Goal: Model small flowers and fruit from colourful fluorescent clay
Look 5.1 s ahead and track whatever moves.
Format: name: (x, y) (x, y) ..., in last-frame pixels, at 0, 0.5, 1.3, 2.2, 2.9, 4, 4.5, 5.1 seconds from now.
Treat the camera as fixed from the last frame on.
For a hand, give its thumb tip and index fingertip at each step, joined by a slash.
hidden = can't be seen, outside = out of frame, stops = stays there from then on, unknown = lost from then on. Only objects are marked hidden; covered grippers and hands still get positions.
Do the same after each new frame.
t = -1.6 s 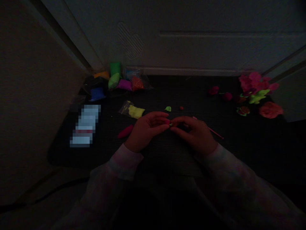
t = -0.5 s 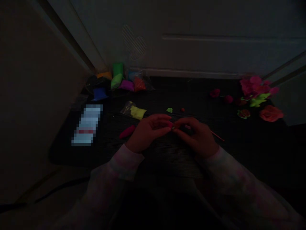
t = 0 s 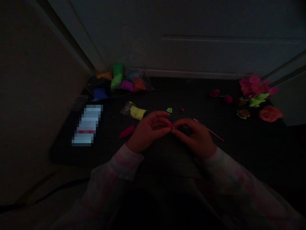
small red clay ball: (170, 126) (169, 125) (162, 121) (163, 114) stops
bag of yellow clay: (136, 112) (136, 112) (136, 112) (136, 112) (134, 112) (168, 141) stops
left hand: (171, 131)/(169, 115) (170, 129)/(169, 116) (164, 124)/(164, 119) (163, 117)/(165, 112) (127, 106)/(120, 100) (154, 138)/(155, 140) (158, 149)/(160, 149) (157, 142)/(160, 134)
right hand: (173, 132)/(173, 128) (173, 132)/(173, 128) (175, 127)/(175, 125) (173, 125)/(174, 122) (187, 135)/(183, 131) (171, 141)/(166, 141) (173, 141)/(169, 142) (171, 143)/(167, 140)

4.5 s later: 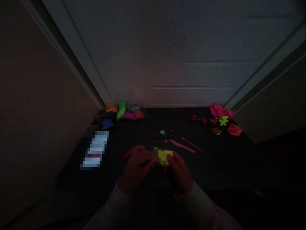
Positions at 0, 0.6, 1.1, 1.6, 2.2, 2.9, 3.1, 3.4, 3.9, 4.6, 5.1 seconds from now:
bag of yellow clay: (164, 157) (163, 158) (162, 160) (162, 160) (159, 160) (162, 160) (162, 160) (162, 160) (161, 160) (161, 158) (159, 161)
left hand: (156, 162)/(157, 162) (155, 157)/(157, 151) (156, 165)/(159, 156) (156, 166)/(160, 159) (151, 163)/(153, 160) (159, 164)/(161, 156) (159, 164)/(162, 156) (161, 165)/(162, 157) (153, 166)/(153, 156) (154, 164)/(151, 164) (149, 163)/(149, 162)
right hand: (167, 155)/(164, 158) (166, 157)/(163, 156) (164, 158)/(164, 163) (163, 158)/(163, 163) (162, 159)/(161, 163) (162, 159)/(165, 163) (162, 159)/(164, 162) (162, 160)/(163, 162) (162, 160)/(162, 162) (163, 158)/(164, 153) (160, 161)/(161, 157)

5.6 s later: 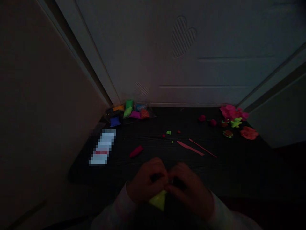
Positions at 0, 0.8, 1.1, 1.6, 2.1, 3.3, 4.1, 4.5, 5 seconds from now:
bag of yellow clay: (159, 198) (151, 216) (147, 217) (158, 193) (165, 177) (161, 160) (162, 164) (161, 168) (157, 168)
left hand: (169, 179)/(168, 184) (166, 192)/(164, 193) (165, 193)/(161, 195) (158, 178)/(164, 167) (166, 177)/(166, 168) (166, 166)/(159, 154) (163, 158)/(164, 154) (163, 157)/(164, 150) (167, 175)/(169, 171)
right hand: (166, 187)/(168, 182) (169, 227)/(151, 214) (163, 229)/(145, 228) (167, 194)/(163, 196) (175, 180)/(168, 179) (171, 153)/(169, 152) (172, 164)/(167, 161) (172, 162)/(170, 163) (174, 172)/(170, 174)

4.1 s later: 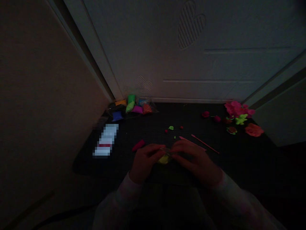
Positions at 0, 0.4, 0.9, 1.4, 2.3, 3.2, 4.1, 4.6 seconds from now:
bag of yellow clay: (164, 157) (162, 162) (159, 162) (163, 168) (169, 160) (170, 165) stops
left hand: (165, 152)/(166, 148) (165, 151)/(166, 144) (169, 168)/(170, 164) (173, 173)/(174, 170) (166, 155)/(167, 155) (166, 160)/(166, 161) (167, 158)/(168, 159) (164, 158)/(166, 158)
right hand: (174, 157)/(169, 154) (174, 156)/(172, 157) (176, 165)/(171, 168) (178, 162)/(177, 167) (176, 156)/(176, 158) (170, 161)/(169, 161) (174, 160)/(174, 161) (175, 160)/(171, 160)

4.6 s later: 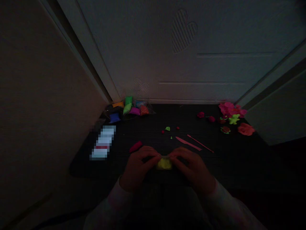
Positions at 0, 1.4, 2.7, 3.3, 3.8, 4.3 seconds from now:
bag of yellow clay: (164, 163) (135, 124) (133, 102) stops
bag of red-orange clay: (144, 110) (144, 110) hidden (166, 151) (166, 154) (163, 156)
left hand: (160, 158)/(162, 158) (128, 118)/(130, 119) unknown
right hand: (171, 160)/(167, 160) (171, 158)/(167, 149) (171, 160)/(166, 159) (166, 165)/(166, 166) (165, 169)/(162, 166) (170, 163)/(171, 166)

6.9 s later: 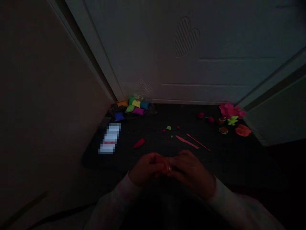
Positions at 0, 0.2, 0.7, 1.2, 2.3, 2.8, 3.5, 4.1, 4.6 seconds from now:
bag of red-orange clay: (163, 164) (164, 166) (168, 174) (166, 171) (143, 152) (142, 150) (159, 157) (159, 157) (167, 161)
left hand: (167, 166)/(164, 165) (169, 170)/(164, 168) (174, 178)/(166, 171) (167, 169)/(164, 167) (142, 152)/(139, 151) (141, 149)/(137, 150) (157, 157)/(154, 154) (158, 160)/(156, 153) (168, 168)/(167, 161)
right hand: (169, 174)/(165, 165) (170, 175)/(166, 169) (175, 182)/(172, 182) (179, 174)/(176, 176) (203, 135)/(196, 147) (168, 157)/(164, 147) (172, 160)/(167, 157) (169, 160)/(164, 161) (166, 166)/(171, 158)

